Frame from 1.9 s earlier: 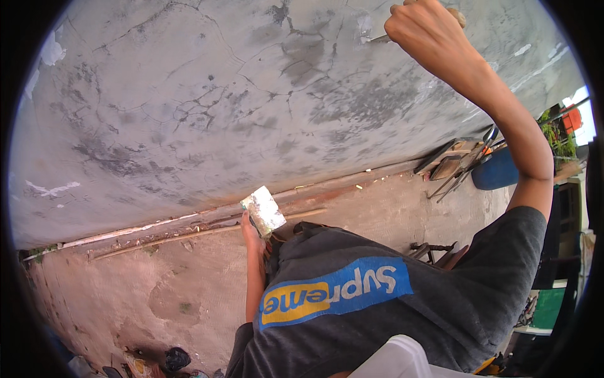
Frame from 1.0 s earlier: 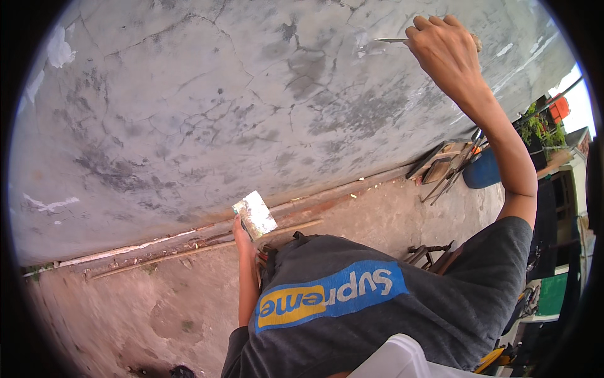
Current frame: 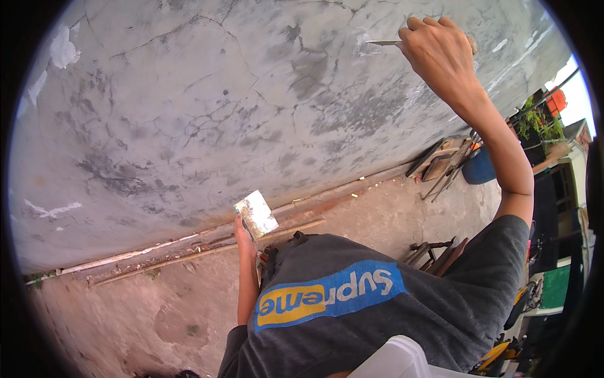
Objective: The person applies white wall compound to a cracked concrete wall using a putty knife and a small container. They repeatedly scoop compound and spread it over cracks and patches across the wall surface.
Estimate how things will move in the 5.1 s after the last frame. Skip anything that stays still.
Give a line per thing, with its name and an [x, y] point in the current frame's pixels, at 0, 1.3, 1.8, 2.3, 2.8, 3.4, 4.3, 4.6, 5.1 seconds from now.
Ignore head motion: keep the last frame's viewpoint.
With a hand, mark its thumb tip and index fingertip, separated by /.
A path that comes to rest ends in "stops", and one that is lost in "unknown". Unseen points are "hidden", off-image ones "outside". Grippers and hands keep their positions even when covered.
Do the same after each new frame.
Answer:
narrow putty knife with wooden handle: [388, 43] [373, 58] [380, 81] [430, 43] [302, 195] [298, 196] [319, 176] [315, 179] [475, 29]
wide metal scraper holding white compound: [256, 215] [256, 215] [250, 218] [253, 219] [251, 225] [261, 220] [268, 231] [269, 224] [292, 226]
left hand: [238, 214]/[248, 208] [237, 213]/[247, 209] [232, 217]/[242, 212] [239, 217]/[248, 213] [233, 222]/[242, 218] [245, 217]/[252, 213] [253, 228]/[261, 224] [254, 222]/[261, 219] [276, 222]/[284, 216]
right hand: [414, 46]/[415, 47] [395, 55]/[404, 55] [393, 81]/[405, 82] [445, 57]/[454, 60] [310, 205]/[308, 181] [306, 208]/[301, 193] [324, 187]/[323, 173] [321, 190]/[319, 178] [464, 45]/[476, 35]

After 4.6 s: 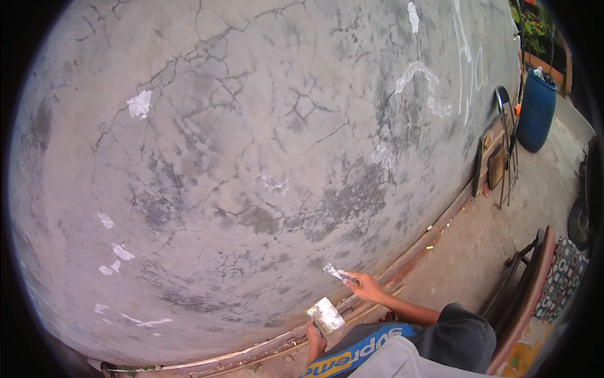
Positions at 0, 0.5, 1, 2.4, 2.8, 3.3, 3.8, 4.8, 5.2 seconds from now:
narrow putty knife with wooden handle: [337, 274] [349, 53] [316, 14] [327, 2] [329, 8] outside outside outside [281, 18]
wide metal scraper holding white compound: [325, 316] [343, 312] [333, 309] [333, 307] [335, 305] [342, 299] [336, 301] [329, 311] [333, 303]
left hand: [310, 317]/[317, 312] [326, 314]/[335, 306] [318, 313]/[325, 306] [318, 308]/[326, 302] [319, 305]/[328, 299] [326, 301]/[337, 295] [321, 302]/[330, 297] [314, 312]/[322, 306] [318, 304]/[327, 299]
right hand: [346, 281]/[342, 271] [358, 81]/[355, 58] [328, 36]/[320, 18] [354, 15]/[340, 7] [349, 26]/[338, 14] [350, 8]/[344, 7] [341, 10]/[329, 2] outside [314, 37]/[297, 22]

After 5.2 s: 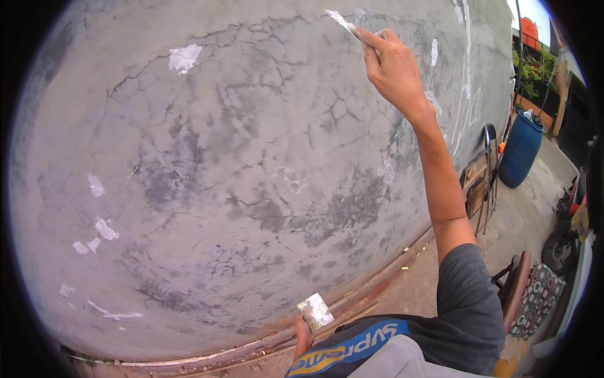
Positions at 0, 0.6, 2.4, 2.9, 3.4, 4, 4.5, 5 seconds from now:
narrow putty knife with wooden handle: [344, 24] [323, 50] [316, 24] [256, 95] [215, 61] [226, 60] [249, 67] [249, 55]
wide metal scraper holding white compound: [315, 312] [307, 315] [309, 313] [309, 312] [305, 317] stops
left hand: [300, 312]/[309, 307] [293, 314]/[303, 310] [294, 311]/[304, 308] [293, 312]/[302, 307] [289, 316]/[298, 312] stops
right hand: [369, 49]/[357, 32] [346, 68]/[335, 51] [340, 43]/[333, 28] [291, 117]/[271, 95] [244, 89]/[226, 67] [249, 70]/[234, 57] [281, 79]/[257, 66] [274, 85]/[258, 65]

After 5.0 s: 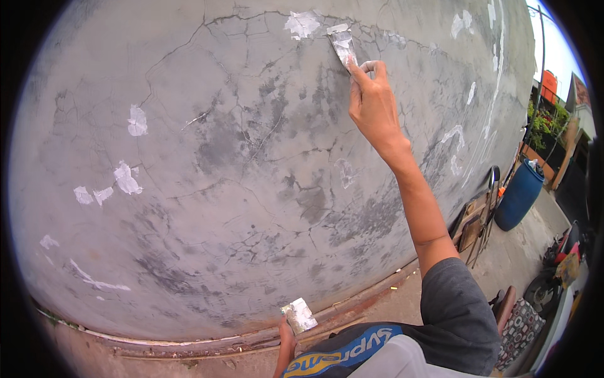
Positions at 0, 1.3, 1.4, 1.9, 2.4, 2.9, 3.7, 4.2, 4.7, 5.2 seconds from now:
narrow putty knife with wooden handle: [345, 52] [357, 65] [362, 43] [363, 31] [356, 41] [354, 32] [368, 45] [356, 42] [372, 129] [368, 44]
wide metal scraper holding white compound: [299, 316] [288, 322] [288, 322] [287, 325] [287, 324] [286, 324] [289, 324] [299, 322] [286, 326] [302, 330]
left hand: [284, 314]/[293, 310] [272, 317]/[281, 315] [273, 318]/[282, 316] [272, 321]/[281, 319] [271, 320]/[281, 319] [271, 320]/[279, 318] [273, 321]/[282, 318] [283, 319]/[291, 316] [271, 323]/[278, 319] [286, 326]/[295, 324]
right hand: [360, 84]/[351, 63] [368, 93]/[362, 75] [372, 70]/[367, 53] [368, 67]/[366, 51] [374, 70]/[368, 56] [379, 53]/[369, 39] [403, 66]/[382, 54] [385, 65]/[369, 51] [394, 154]/[383, 136] [371, 71]/[369, 52]

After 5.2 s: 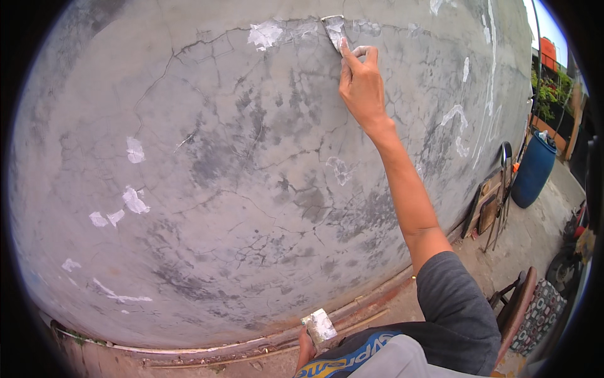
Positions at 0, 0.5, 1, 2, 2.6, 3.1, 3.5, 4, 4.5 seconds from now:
narrow putty knife with wooden handle: [337, 38] [341, 24] [343, 39] [340, 53] [336, 26] [360, 231] [374, 260] outside outside
wide metal scraper holding white compound: [319, 327] [310, 323] [314, 324] [311, 323] [314, 321] [310, 322] [330, 313] [344, 313] [348, 308]
left hand: [303, 325]/[313, 322] [295, 322]/[303, 317] [298, 322]/[307, 317] [297, 320]/[307, 316] [298, 318]/[308, 315] [296, 320]/[304, 317] [314, 312]/[322, 310] [332, 315]/[339, 309] [333, 311]/[338, 305]
right hand: [345, 64]/[340, 45] [363, 45]/[352, 30] [355, 69]/[346, 52] [360, 66]/[350, 54] [356, 51]/[345, 35] [376, 241]/[365, 231] [383, 264]/[375, 258] [372, 12]/outside outside

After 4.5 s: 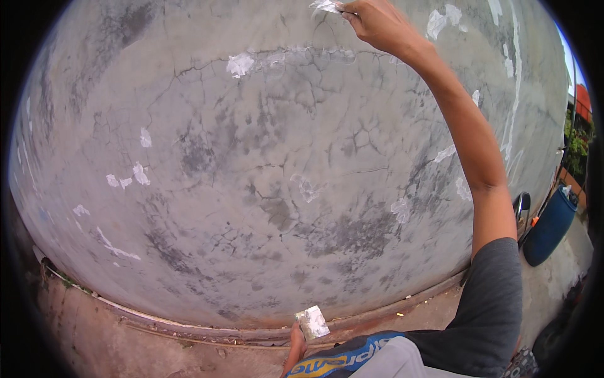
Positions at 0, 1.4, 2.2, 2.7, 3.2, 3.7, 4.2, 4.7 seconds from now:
narrow putty knife with wooden handle: [333, 8] [329, 10] [331, 10] [295, 2] outside [292, 6] [286, 40] [272, 301]
wide metal scraper holding white compound: [312, 323] [321, 321] [315, 318] [301, 317] [294, 312] [299, 312] [298, 313] [280, 324]
left hand: [297, 320]/[305, 317] [306, 319]/[313, 318] [300, 315]/[309, 314] [287, 312]/[295, 311] [280, 306]/[290, 307] [286, 305]/[294, 306] [283, 310]/[291, 309] [268, 314]/[275, 314]
right hand: [351, 20]/[346, 18] [349, 16]/[345, 11] [348, 22]/[344, 14] [312, 17]/[308, 5] [311, 7]/[313, 0] [302, 18]/[306, 11] [301, 50]/[303, 42] [273, 309]/[273, 299]

